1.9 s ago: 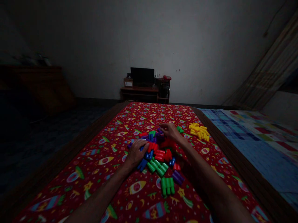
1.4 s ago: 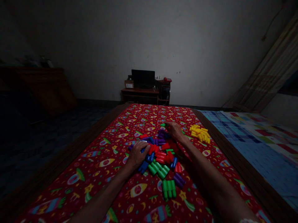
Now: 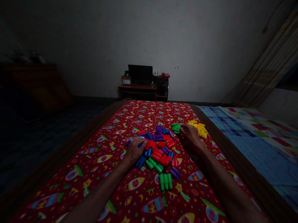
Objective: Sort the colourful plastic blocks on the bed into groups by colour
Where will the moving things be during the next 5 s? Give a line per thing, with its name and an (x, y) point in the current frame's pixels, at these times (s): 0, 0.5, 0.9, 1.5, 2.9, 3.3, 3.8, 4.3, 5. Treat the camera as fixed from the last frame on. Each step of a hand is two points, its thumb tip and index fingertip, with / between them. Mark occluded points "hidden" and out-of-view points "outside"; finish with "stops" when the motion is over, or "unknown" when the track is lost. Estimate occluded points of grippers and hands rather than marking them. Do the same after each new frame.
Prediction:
green tube block: (150, 164) (148, 162) (147, 161) (137, 189) hidden hidden hidden hidden hidden
small green block: hidden hidden hidden hidden (144, 150) (144, 147) (182, 121) hidden hidden
blue four-tube block: (141, 162) (141, 162) (138, 163) (135, 175) (134, 172) stops
left hand: (146, 141)/(147, 144) (146, 141)/(147, 144) (146, 141)/(147, 145) (146, 141)/(147, 144) (138, 137)/(139, 133) (136, 137)/(141, 133) (145, 148)/(144, 145) (141, 150)/(142, 149) (150, 139)/(149, 144)
right hand: (181, 128)/(180, 128) (151, 167)/(150, 163) (153, 161)/(153, 160) (146, 195)/(141, 186) (147, 156)/(148, 157) (152, 155)/(145, 151) (184, 123)/(181, 120) (184, 127)/(185, 131) (151, 153)/(147, 138)

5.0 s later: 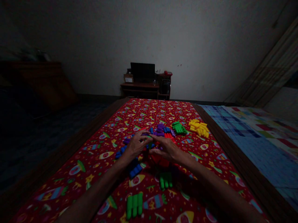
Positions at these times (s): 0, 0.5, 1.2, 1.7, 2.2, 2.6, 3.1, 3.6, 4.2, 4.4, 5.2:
green four-tube block: (166, 180) (166, 180) (166, 180) (166, 180) (166, 180) (166, 180) (166, 180) (166, 180) (182, 121) hidden hidden
green four-tube block: (135, 205) (135, 205) (135, 205) (135, 205) (135, 205) (135, 205) (135, 205) (135, 205) (135, 205) (135, 205) (129, 196)
small green block: (149, 138) (181, 121) hidden hidden hidden hidden hidden hidden hidden hidden hidden
small green block: (149, 138) (149, 138) (153, 137) (182, 124) hidden hidden hidden hidden hidden hidden hidden
bunch of green blocks: hidden hidden hidden (178, 127) (177, 127) (176, 125) (175, 121) (173, 123) stops
left hand: (151, 138)/(150, 142) (146, 138)/(149, 136) (151, 139)/(148, 137) (139, 132)/(142, 130) (129, 133)/(132, 132) (126, 135)/(129, 134) stops
right hand: (152, 151)/(148, 136) (179, 122)/(177, 120) (161, 135)/(157, 133) (186, 125)/(182, 125) (174, 131)/(176, 121) (172, 127)/(173, 121) (171, 123)/(174, 116) (166, 168)/(164, 169) (179, 124)/(177, 117) (176, 125)/(173, 120) (137, 216)/(125, 210)

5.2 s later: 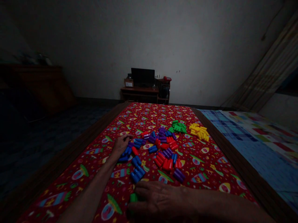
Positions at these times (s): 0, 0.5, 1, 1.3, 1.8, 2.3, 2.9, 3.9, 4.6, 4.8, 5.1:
green four-tube block: (134, 199) (173, 120) hidden hidden hidden hidden hidden hidden hidden hidden hidden
heap of red, blue and purple blocks: (157, 151) (157, 151) (157, 151) (157, 151) (157, 151) (157, 151) (157, 151) (157, 151) (152, 153) (152, 153) (152, 157)
left hand: (129, 138)/(133, 138) (129, 138)/(132, 137) (129, 138)/(133, 138) (129, 138)/(132, 138) (129, 138)/(132, 138) (129, 138)/(132, 138) (130, 138)/(132, 138) (129, 138)/(132, 138) (134, 135)/(137, 131) (136, 136)/(138, 132) (147, 143)/(148, 136)
right hand: (143, 220)/(131, 214) (174, 120)/(171, 118) (167, 124)/(166, 119) (167, 127)/(170, 125) (176, 121)/(177, 118) (181, 118)/(179, 123) (176, 125)/(177, 122) (171, 126)/(171, 121) (159, 139)/(155, 135) (156, 129)/(155, 130) (155, 145)/(152, 142)

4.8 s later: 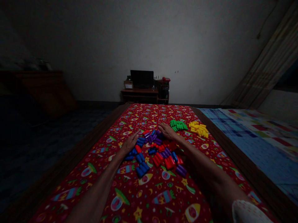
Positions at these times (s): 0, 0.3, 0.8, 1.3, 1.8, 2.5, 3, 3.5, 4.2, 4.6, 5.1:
heap of red, blue and purple blocks: (155, 151) (155, 155) (173, 166) stops
purple tube block: hidden hidden (189, 136) (207, 143) (210, 143) (210, 143) (210, 143) hidden hidden hidden hidden
purple tube block: hidden hidden hidden hidden (169, 149) (177, 147) hidden hidden hidden hidden hidden
purple tube block: hidden hidden hidden hidden hidden hidden (169, 148) (205, 143) (210, 146) hidden hidden
purple tube block: hidden hidden hidden hidden hidden hidden hidden (162, 147) (164, 146) (192, 137) (208, 144)
left hand: (139, 135)/(141, 131) (149, 141)/(150, 135) (150, 140)/(151, 138) (149, 139)/(151, 133) (170, 154)/(170, 137) (155, 148)/(158, 140) (167, 147)/(167, 137) (154, 149)/(157, 150) (159, 147)/(162, 141) (167, 151)/(168, 146) (162, 151)/(163, 148)
right hand: (158, 128)/(156, 129) (157, 143)/(154, 141) (188, 136)/(185, 136) (208, 139)/(209, 137) (173, 147)/(169, 145) (179, 148)/(174, 146) (170, 151)/(167, 144) (207, 142)/(204, 141) (174, 149)/(170, 145) (192, 136)/(189, 135) (212, 142)/(211, 141)

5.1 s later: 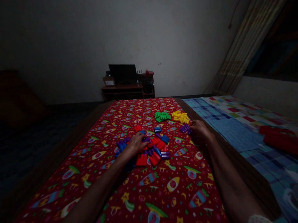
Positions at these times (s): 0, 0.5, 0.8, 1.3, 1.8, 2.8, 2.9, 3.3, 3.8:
purple tube block: hidden (146, 139) (150, 138) (169, 132) (184, 128) hidden hidden hidden hidden
purple tube block: hidden hidden hidden (145, 140) (144, 133) (188, 127) (187, 128) hidden hidden
left hand: (147, 142)/(147, 139) (145, 137)/(146, 132) (150, 141)/(151, 125) (148, 144)/(148, 136) (144, 136)/(145, 129) (149, 137)/(151, 135) (147, 137)/(150, 136) (141, 137)/(144, 136) (133, 140)/(133, 137)
right hand: (190, 127)/(190, 126) (152, 143)/(148, 135) (154, 139)/(150, 136) (155, 144)/(151, 139) (185, 126)/(185, 123) (189, 121)/(189, 124) (189, 124)/(189, 128) (167, 127)/(165, 128) (169, 127)/(165, 127)

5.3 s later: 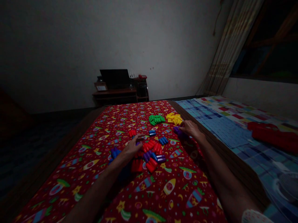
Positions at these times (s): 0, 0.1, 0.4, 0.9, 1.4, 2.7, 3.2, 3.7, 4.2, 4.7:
purple tube block: (138, 143) (139, 143) (145, 146) (185, 127) hidden hidden hidden hidden hidden hidden
purple tube block: (147, 156) (147, 156) (147, 156) (147, 156) (147, 156) (182, 127) hidden hidden hidden hidden
left hand: (143, 143)/(145, 136) (143, 143)/(145, 135) (148, 146)/(145, 130) (140, 139)/(141, 134) (128, 145)/(130, 140) unknown
right hand: (179, 128)/(180, 128) (175, 126)/(177, 127) (145, 151)/(141, 147) (187, 125)/(187, 124) (185, 128)/(189, 131) (183, 125)/(181, 126) (165, 129)/(164, 133) (174, 124)/(171, 125) (181, 124)/(182, 125) (182, 122)/(181, 123)

